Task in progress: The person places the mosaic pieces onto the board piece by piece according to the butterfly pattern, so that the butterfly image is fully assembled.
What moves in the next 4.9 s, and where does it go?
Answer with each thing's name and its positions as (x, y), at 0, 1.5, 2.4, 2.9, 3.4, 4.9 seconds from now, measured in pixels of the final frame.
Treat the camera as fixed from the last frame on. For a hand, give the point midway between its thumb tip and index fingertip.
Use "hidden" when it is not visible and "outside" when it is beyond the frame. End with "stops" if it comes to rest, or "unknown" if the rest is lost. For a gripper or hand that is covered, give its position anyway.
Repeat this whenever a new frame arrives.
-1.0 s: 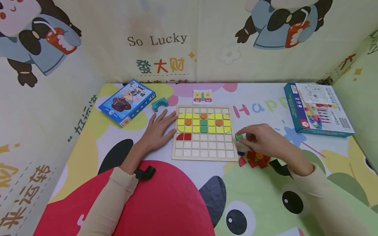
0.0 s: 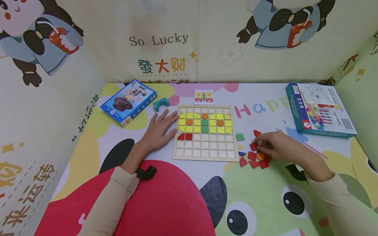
red square tile: (254, 147) (221, 140) (197, 137) stops
green square tile: (240, 137) (240, 137) (240, 137) (240, 137) (240, 137) (205, 136)
right hand: (256, 150) (225, 144) (200, 142) (235, 137) (244, 141) (207, 141)

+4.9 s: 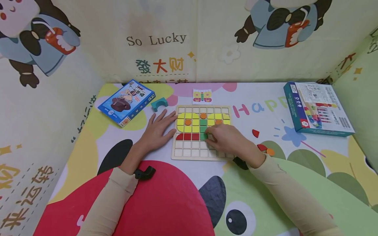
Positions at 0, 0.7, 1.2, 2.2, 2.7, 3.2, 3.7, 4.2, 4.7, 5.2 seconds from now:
red square tile: (250, 157) (250, 157) (250, 157) (250, 156) (247, 150) (220, 138) (212, 137) stops
right hand: (206, 141) (236, 138) (262, 146) (253, 162) (250, 156) (224, 142) (217, 142) (225, 143) (259, 162) (266, 170)

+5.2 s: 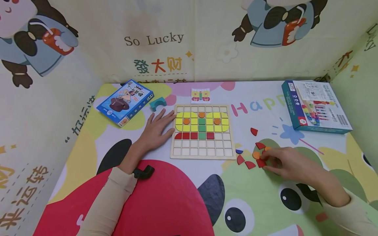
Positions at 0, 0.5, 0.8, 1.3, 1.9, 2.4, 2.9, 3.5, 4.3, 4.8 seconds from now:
red square tile: (261, 163) (261, 162) (261, 171) (261, 169) (234, 143) (220, 135) stops
right hand: (265, 168) (263, 168) (264, 169) (264, 175) (236, 149) (222, 140) (221, 141) (239, 158) (240, 164) (241, 160)

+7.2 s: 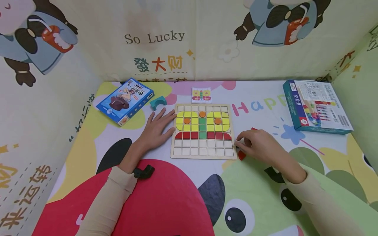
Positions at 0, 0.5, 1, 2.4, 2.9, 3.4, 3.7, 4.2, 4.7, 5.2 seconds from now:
red quarter-circle tile: (242, 155) (241, 155) (242, 153) (178, 142) stops
orange round tile: hidden hidden hidden (256, 154) (256, 154) (256, 154) (256, 155) (252, 152) (210, 147) (187, 143)
right hand: (236, 146) (244, 161) (245, 159) (179, 147) (193, 145) (246, 153) (257, 158) (253, 156) (211, 150) (188, 147)

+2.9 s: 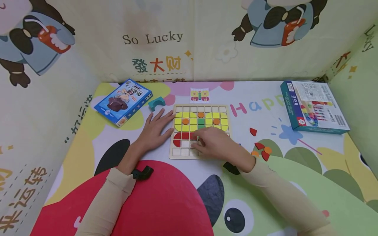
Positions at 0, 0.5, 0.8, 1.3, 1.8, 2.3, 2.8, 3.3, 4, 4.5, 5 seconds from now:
orange round tile: (255, 154) (255, 154) (255, 155) (250, 152) (209, 147) (186, 143) stops
red quarter-circle tile: (265, 156) (265, 156) (265, 156) (265, 156) (265, 156) (265, 156) (265, 156) (265, 156) (265, 155) (263, 156) (251, 157)
right hand: (192, 145) (245, 153) (256, 158) (252, 156) (210, 150) (186, 147) (187, 148) (221, 145) (268, 161) (266, 162) (254, 161)

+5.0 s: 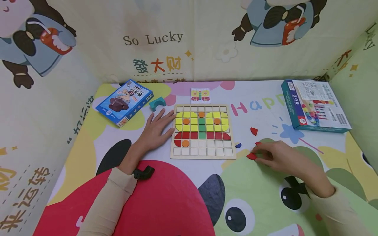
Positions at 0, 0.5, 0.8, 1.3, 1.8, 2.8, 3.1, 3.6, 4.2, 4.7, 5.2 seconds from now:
red quarter-circle tile: (252, 157) (247, 155) (246, 155) (244, 160) (246, 160) (195, 143) stops
blue half-circle tile: (239, 146) (239, 146) (239, 146) (239, 146) (239, 146) hidden hidden hidden (239, 145) (229, 141) (204, 142)
right hand: (255, 160) (247, 161) (246, 160) (245, 159) (246, 164) (193, 147) (192, 147) (208, 139) (240, 150) (230, 146) (204, 147)

